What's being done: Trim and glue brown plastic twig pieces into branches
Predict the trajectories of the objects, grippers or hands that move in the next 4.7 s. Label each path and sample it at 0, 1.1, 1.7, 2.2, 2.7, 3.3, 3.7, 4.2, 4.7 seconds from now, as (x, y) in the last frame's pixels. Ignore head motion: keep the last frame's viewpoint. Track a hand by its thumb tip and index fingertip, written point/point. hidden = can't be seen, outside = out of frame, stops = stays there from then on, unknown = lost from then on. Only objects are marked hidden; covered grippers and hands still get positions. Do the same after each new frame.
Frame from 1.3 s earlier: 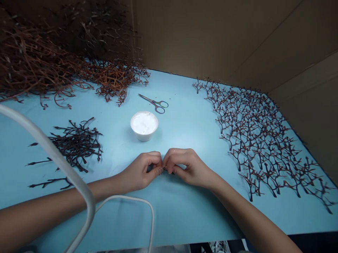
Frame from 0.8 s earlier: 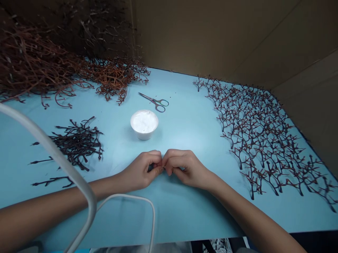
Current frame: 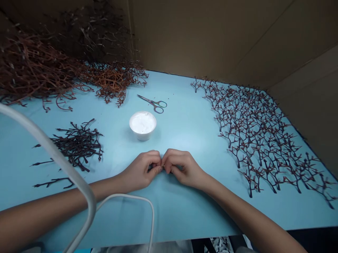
dark twig branch with red-brown tips: (162, 167) (163, 165) (162, 165) (162, 162) (162, 162) (158, 168) (160, 165) (164, 161) (164, 159)
left hand: (161, 166)/(159, 175) (160, 163)/(158, 171) (161, 161)/(157, 170) (162, 161)/(158, 169) (163, 161)/(158, 170) (165, 158)/(166, 169) (163, 157)/(166, 162) (127, 113)/(130, 109) (132, 121)/(133, 115)
right hand: (171, 165)/(169, 176) (165, 160)/(165, 159) (164, 160)/(165, 159) (165, 162)/(164, 164) (165, 160)/(164, 166) (169, 160)/(169, 164) (173, 156)/(173, 161) (175, 150)/(177, 156) (174, 150)/(176, 155)

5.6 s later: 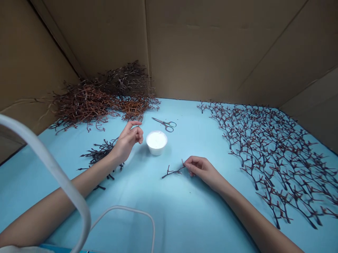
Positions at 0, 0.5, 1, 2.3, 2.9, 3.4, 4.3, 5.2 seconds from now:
dark twig branch with red-brown tips: (174, 171) (177, 167) (185, 153) (190, 155) stops
left hand: (138, 130)/(140, 125) (142, 133)/(147, 133) (166, 170)/(166, 172) (128, 148)/(135, 145) (85, 135)/(90, 132) (77, 133)/(86, 134) (61, 119)/(65, 114) (61, 103)/(64, 101)
right hand: (183, 163)/(185, 169) (186, 160)/(187, 165) (198, 149)/(196, 153) (202, 148)/(201, 146) (201, 156)/(201, 158) (204, 157)/(198, 155) (202, 137)/(194, 130) (125, 82)/(128, 79)

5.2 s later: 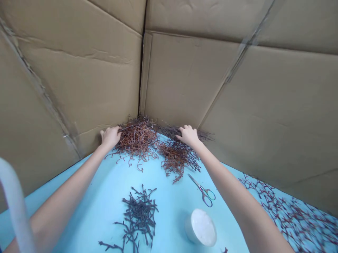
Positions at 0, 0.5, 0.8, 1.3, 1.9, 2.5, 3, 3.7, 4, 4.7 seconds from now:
bunch of brown plastic twig sprues: hidden hidden hidden hidden hidden (218, 159) (208, 161) (234, 146) (242, 127) outside
small pile of orange-brown twig sprues: (174, 157) (174, 157) (174, 157) (179, 165) (187, 163) (199, 158) (187, 176) (196, 158) (186, 161) (183, 163)
pile of dark brown twig sprues: (185, 137) (197, 153) (195, 158) (215, 182) stops
left hand: (120, 133)/(121, 130) (127, 132)/(130, 131) (160, 149)/(165, 145) (172, 157)/(177, 153) (174, 158)/(178, 144) (154, 153)/(157, 144) (192, 181)/(197, 163) (187, 160)/(191, 142) (176, 157)/(190, 155) (179, 160)/(187, 156)
right hand: (177, 136)/(179, 132) (193, 152)/(194, 146) (195, 153)/(197, 144) (182, 163)/(181, 162) (202, 154)/(199, 159) (224, 151)/(216, 155) (205, 152)/(203, 159) (249, 121)/(242, 131) (280, 101)/(262, 102) unknown

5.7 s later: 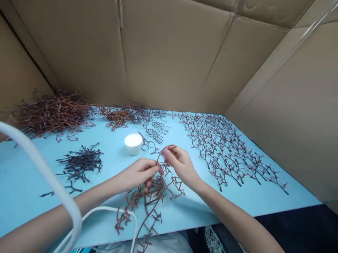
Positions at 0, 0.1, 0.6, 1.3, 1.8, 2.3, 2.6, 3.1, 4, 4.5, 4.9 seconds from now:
bunch of brown plastic twig sprues: (153, 193) (153, 195) (148, 193) (150, 187) (149, 185) (148, 185) (149, 185) (151, 187) (149, 188) (147, 184) (149, 184)
small brown twig tips: hidden hidden hidden hidden hidden hidden hidden hidden hidden (174, 144) (180, 148)
left hand: (163, 169)/(161, 179) (165, 167)/(160, 175) (162, 158)/(157, 176) (161, 163)/(158, 182) (158, 154)/(153, 168) (152, 151)/(153, 163) (151, 148)/(154, 158) (160, 156)/(158, 159) (158, 156)/(154, 172) (157, 155)/(153, 165) (157, 156)/(153, 164)
right hand: (164, 150)/(162, 155) (161, 152)/(162, 161) (157, 162)/(159, 166) (167, 150)/(169, 158) (154, 157)/(156, 162) (164, 149)/(164, 161) (161, 154)/(157, 160) (158, 161)/(161, 168) (156, 157)/(158, 170) (174, 142)/(173, 150) (182, 143)/(180, 147)

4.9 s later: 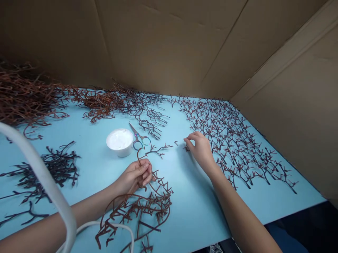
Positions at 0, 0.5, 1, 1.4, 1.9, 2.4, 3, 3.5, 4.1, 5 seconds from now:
bunch of brown plastic twig sprues: (143, 206) (142, 209) (142, 212) (140, 210) (145, 209) (149, 213) (148, 202) (147, 203) (146, 209) (151, 201)
small brown twig tips: (182, 145) (177, 143) (184, 138) (188, 143) (188, 143) (188, 143) (188, 143) (188, 143) (188, 143) (184, 138)
left hand: (153, 164)/(149, 173) (155, 166)/(150, 175) (157, 169)/(151, 177) (150, 166)/(148, 173) (161, 174)/(156, 181) (160, 177)/(156, 190) (153, 162)/(152, 171) (158, 172)/(153, 175) (163, 176)/(149, 188) (151, 170)/(147, 180)
right hand: (185, 139)/(183, 144) (188, 142)/(177, 138) (189, 137)/(181, 137) (150, 177)/(152, 175) (158, 165)/(157, 173) (155, 168)/(159, 180) (164, 154)/(157, 157) (152, 173)/(160, 180) (163, 161)/(157, 176) (184, 139)/(180, 138)

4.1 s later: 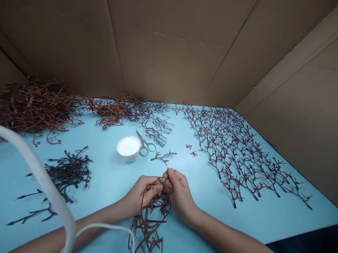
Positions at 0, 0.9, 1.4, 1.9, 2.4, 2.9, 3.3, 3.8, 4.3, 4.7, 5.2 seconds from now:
dark twig branch with red-brown tips: (163, 157) (163, 157) (163, 157) (163, 157) (163, 157) (163, 157) (163, 157) (163, 157) (159, 169) (161, 168) (162, 168)
bunch of brown plastic twig sprues: (152, 212) (156, 206) (149, 194) (149, 194) (149, 194) (149, 194) (149, 194) (149, 194) (149, 194) (146, 218) (145, 221)
small brown twig tips: (191, 150) (188, 145) (184, 145) (185, 145) (99, 134) (100, 149) (105, 146) (106, 153) stops
left hand: (168, 182)/(154, 193) (157, 176)/(153, 186) (108, 198)/(119, 175) (91, 169)/(95, 151) (71, 187)/(83, 167) (73, 187)/(84, 163) (103, 152)/(108, 139) (98, 143)/(109, 143) (137, 184)/(140, 167) (142, 183)/(149, 171) (140, 190)/(150, 192)
right hand: (168, 168)/(162, 182) (188, 146)/(184, 145) (184, 145)/(182, 148) (185, 144)/(184, 147) (102, 138)/(108, 142) (107, 144)/(104, 149) (112, 122)/(109, 130) (160, 150)/(157, 152) (161, 168)/(157, 165) (166, 185)/(169, 180) (166, 173)/(165, 163)

